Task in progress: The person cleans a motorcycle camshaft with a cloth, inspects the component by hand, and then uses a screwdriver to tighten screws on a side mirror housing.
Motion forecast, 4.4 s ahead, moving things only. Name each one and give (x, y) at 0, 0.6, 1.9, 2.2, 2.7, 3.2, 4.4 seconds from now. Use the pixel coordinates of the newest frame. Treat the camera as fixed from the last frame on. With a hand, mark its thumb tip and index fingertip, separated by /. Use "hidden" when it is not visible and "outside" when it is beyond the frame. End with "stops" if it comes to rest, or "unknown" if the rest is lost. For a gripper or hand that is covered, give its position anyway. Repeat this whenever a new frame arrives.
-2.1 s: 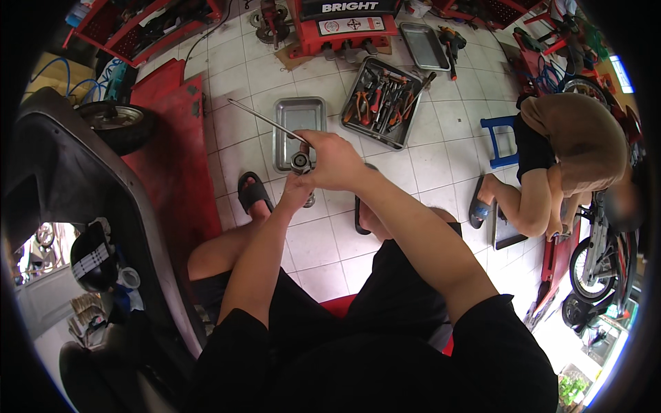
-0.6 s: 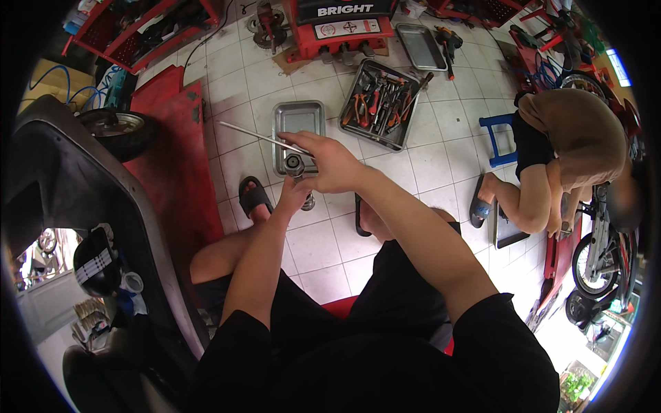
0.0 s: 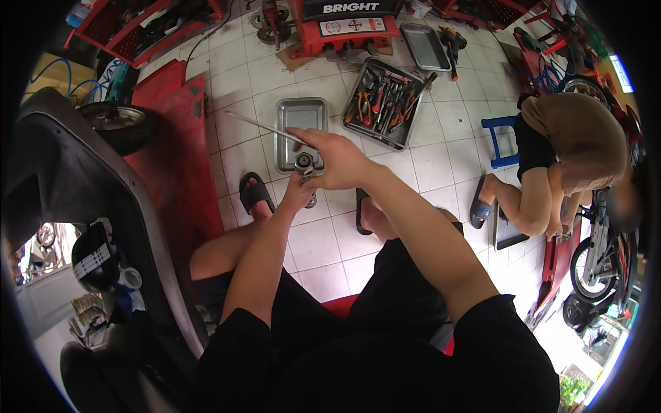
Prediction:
long blue-handled screwdriver: (290, 136) (326, 94) (491, 255) (461, 283) (461, 265) (414, 269) (469, 285)
long steel shaft with collars (camshaft): (307, 183) (279, 172) (527, 320) (512, 347) (510, 333) (471, 320) (505, 324)
left hand: (318, 179)/(317, 183) (286, 158)/(278, 170) (512, 288)/(505, 284) (482, 313)/(480, 308) (464, 261)/(487, 260) (434, 237)/(441, 227) (427, 241)/(428, 230)
right hand: (307, 182)/(290, 128) (318, 138)/(323, 97) (501, 247)/(493, 255) (471, 270)/(475, 274) (466, 259)/(457, 261) (417, 267)/(408, 269) (471, 283)/(462, 283)

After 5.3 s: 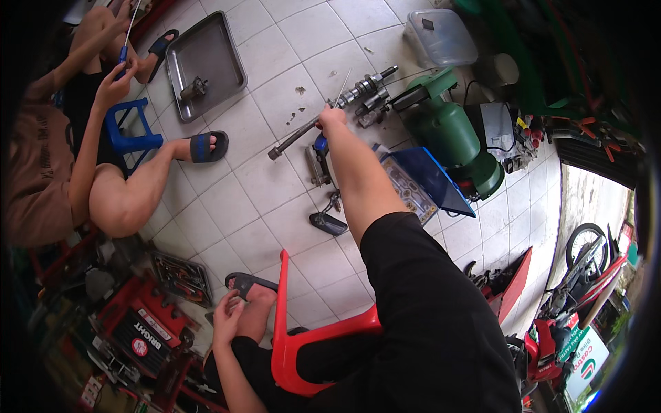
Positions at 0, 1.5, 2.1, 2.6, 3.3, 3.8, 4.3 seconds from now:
long blue-handled screwdriver: (332, 114) (319, 107) (335, 124) (347, 154) (338, 123) (341, 123) (351, 141)
right hand: (327, 105)/(326, 116) (311, 113)/(313, 121) (323, 124)/(325, 136) (338, 153)/(340, 166) (332, 121)/(335, 127) (337, 120)/(336, 133) (347, 139)/(341, 150)

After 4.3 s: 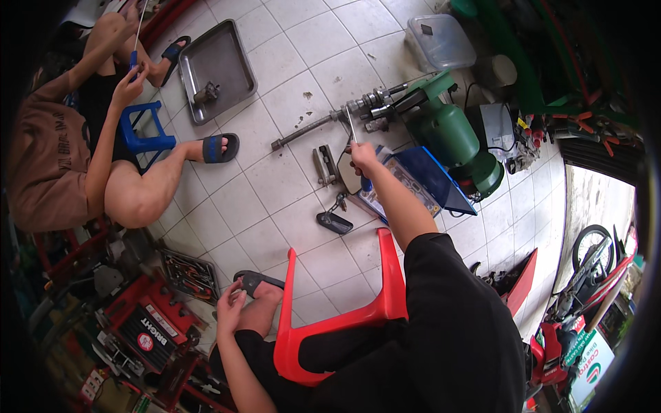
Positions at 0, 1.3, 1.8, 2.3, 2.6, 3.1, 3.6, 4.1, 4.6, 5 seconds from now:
long blue-handled screwdriver: (355, 144) (326, 155) (316, 172) (154, 304) (157, 411) outside (198, 386) (198, 383) (192, 390) (191, 392)
two-jaw steel puller: (324, 165) (321, 167) (297, 182) (180, 339) outside outside (219, 392) (217, 393) (211, 395) (208, 399)
left hand: (244, 295)/(239, 283) (247, 291)/(241, 279) (243, 288)/(239, 276) (193, 381)/(194, 355) outside outside (224, 397)/(223, 392) (224, 406)/(219, 395) (227, 401)/(223, 397) (226, 406)/(220, 406)
right hand: (351, 141)/(346, 152) (318, 174)/(332, 163) (297, 181)/(303, 180) (186, 326)/(183, 321) outside/(183, 407) outside/(206, 412) (207, 391)/(213, 386) (204, 387)/(208, 384) (203, 394)/(200, 389) (200, 395)/(198, 390)

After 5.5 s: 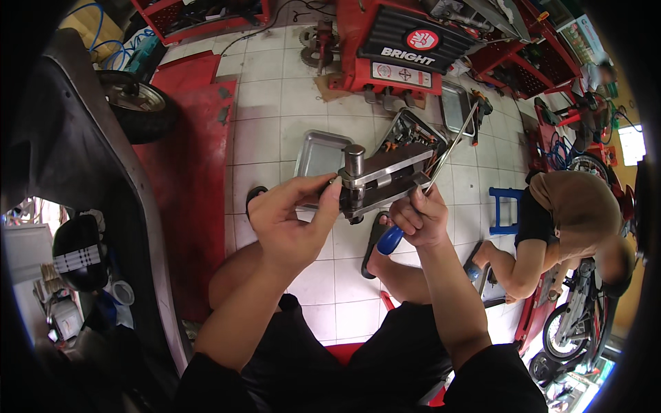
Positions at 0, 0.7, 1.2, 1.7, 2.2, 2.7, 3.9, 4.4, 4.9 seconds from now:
long blue-handled screwdriver: (430, 184) (449, 185) (443, 185) (433, 192) (457, 193) (461, 195) (436, 186) (427, 188) (412, 186)
two-jaw steel puller: (382, 179) (395, 178) (387, 172) (382, 180) (398, 168) (394, 178) (348, 165) (339, 167) (337, 160)
left hand: (335, 188)/(332, 174) (330, 183)/(330, 168) (326, 172)/(325, 167) (335, 169)/(334, 175) (344, 180)/(347, 166) (339, 183)/(355, 180) (286, 158)/(301, 155) (281, 158)/(294, 156) (280, 148)/(274, 119)
right hand: (419, 189)/(405, 173) (426, 189)/(417, 162) (424, 179)/(416, 168) (414, 176)/(408, 182) (432, 178)/(420, 171) (412, 201)/(408, 178) (442, 166)/(390, 171) (400, 184)/(377, 185) (403, 189)/(394, 192)

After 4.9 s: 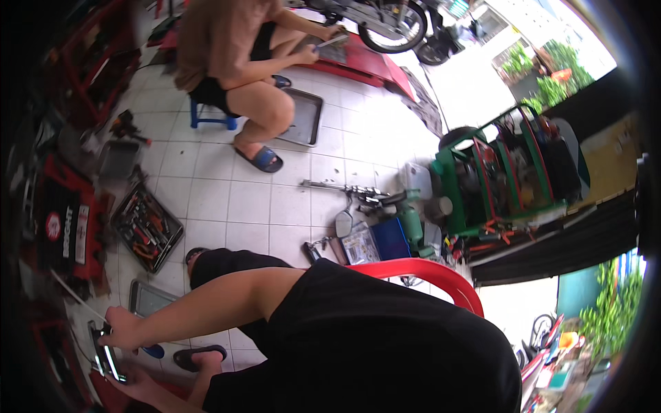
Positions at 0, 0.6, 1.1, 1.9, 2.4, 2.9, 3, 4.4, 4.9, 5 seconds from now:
long blue-handled screwdriver: (106, 320) (305, 142) (340, 225) (338, 216) (357, 211) (356, 216) (356, 218) (380, 198) (382, 207) (381, 208)
two-jaw steel puller: (106, 354) (250, 147) (346, 211) (333, 205) stops
steel cylinder puller with bolt: (369, 210) (369, 210) (369, 210) (369, 210) (369, 210) hidden hidden (341, 218) (345, 222) (355, 213)
left hand: (115, 366)/(103, 363) (200, 157)/(218, 146) (261, 229)/(245, 228) (268, 239)/(255, 234) (273, 240)/(260, 235) (283, 243)/(273, 237) (281, 242)/(272, 236) (354, 218)/(351, 201) (363, 212)/(362, 190) (364, 208)/(364, 190)
right hand: (104, 338)/(113, 329) (299, 134)/(299, 140) (339, 210)/(339, 216) (332, 211)/(332, 213) (359, 216)/(358, 216) (363, 220)/(362, 220) (360, 222)/(359, 218) (365, 214)/(359, 200) (372, 208)/(362, 209) (374, 207)/(365, 209)

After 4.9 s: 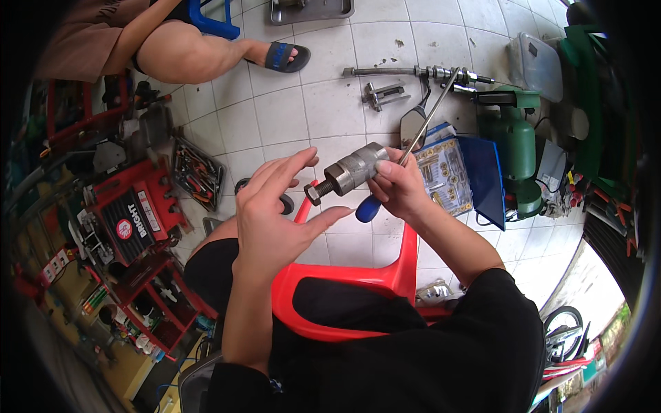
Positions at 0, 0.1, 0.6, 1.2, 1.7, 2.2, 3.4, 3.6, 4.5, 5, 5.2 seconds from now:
long blue-handled screwdriver: (409, 152) (409, 151) (406, 141) (381, 146) (433, 106) (447, 91) (415, 140) (399, 142) (386, 153) stops
steel cylinder puller with bolt: (352, 170) (357, 162) (362, 157) (353, 151) (430, 115) (434, 114) (437, 109) stops
left hand: (330, 200)/(317, 160) (324, 199)/(312, 166) (327, 190)/(324, 176) (322, 185)/(333, 155) (279, 197)/(274, 171) (291, 196)/(289, 175) (298, 200)/(294, 183) stops
right hand: (378, 163)/(365, 160) (386, 157)/(374, 157) (388, 150)/(378, 155) (376, 146)/(363, 153) (424, 121)/(436, 119) (435, 107)/(446, 106) (399, 122)/(388, 136) (379, 138)/(379, 145) (375, 155)/(378, 163) (373, 164)/(376, 169) (372, 164)/(375, 168)

